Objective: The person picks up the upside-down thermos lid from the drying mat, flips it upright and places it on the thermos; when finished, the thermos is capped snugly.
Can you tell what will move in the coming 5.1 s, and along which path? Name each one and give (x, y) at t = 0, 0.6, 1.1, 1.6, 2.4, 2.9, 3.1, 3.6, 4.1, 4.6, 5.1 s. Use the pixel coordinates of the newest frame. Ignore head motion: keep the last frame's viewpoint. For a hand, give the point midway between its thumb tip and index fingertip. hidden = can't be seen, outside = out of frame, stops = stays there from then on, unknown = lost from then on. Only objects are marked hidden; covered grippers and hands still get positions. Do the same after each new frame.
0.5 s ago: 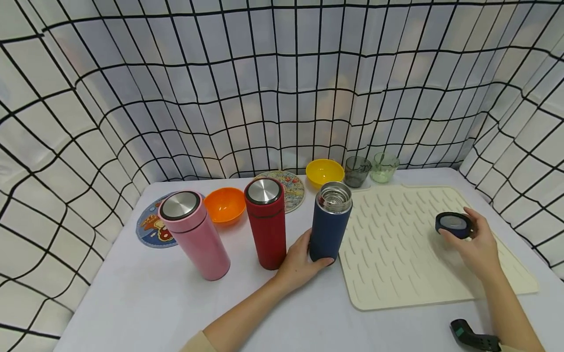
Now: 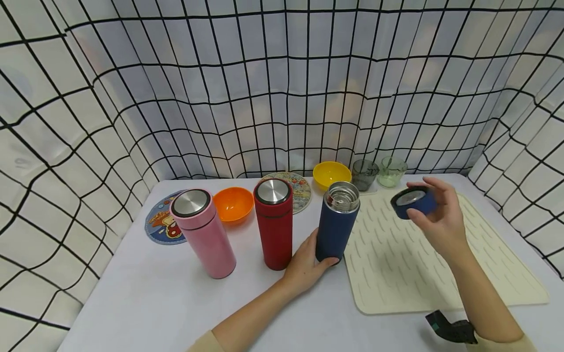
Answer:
dark blue thermos lid: (413, 202) (358, 186) (345, 191) stops
right hand: (404, 195) (346, 186) (325, 188) (328, 188) (333, 188) (333, 188) (331, 191) (333, 186) (332, 186) (330, 188) (334, 186)

